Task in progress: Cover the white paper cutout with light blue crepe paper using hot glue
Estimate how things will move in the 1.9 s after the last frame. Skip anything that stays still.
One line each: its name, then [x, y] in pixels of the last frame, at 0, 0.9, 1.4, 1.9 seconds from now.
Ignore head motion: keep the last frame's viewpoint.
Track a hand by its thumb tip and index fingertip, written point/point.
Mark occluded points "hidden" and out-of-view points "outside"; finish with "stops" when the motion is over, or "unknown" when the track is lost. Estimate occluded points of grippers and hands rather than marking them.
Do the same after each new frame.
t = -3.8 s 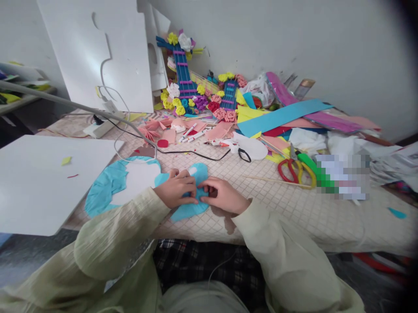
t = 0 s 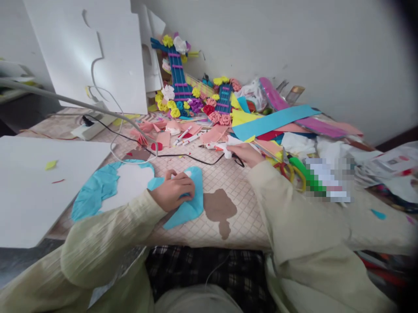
white hot glue gun: [227, 150] [248, 152] hidden hidden
right hand: [226, 148]/[228, 155] [243, 165]/[243, 170] unknown

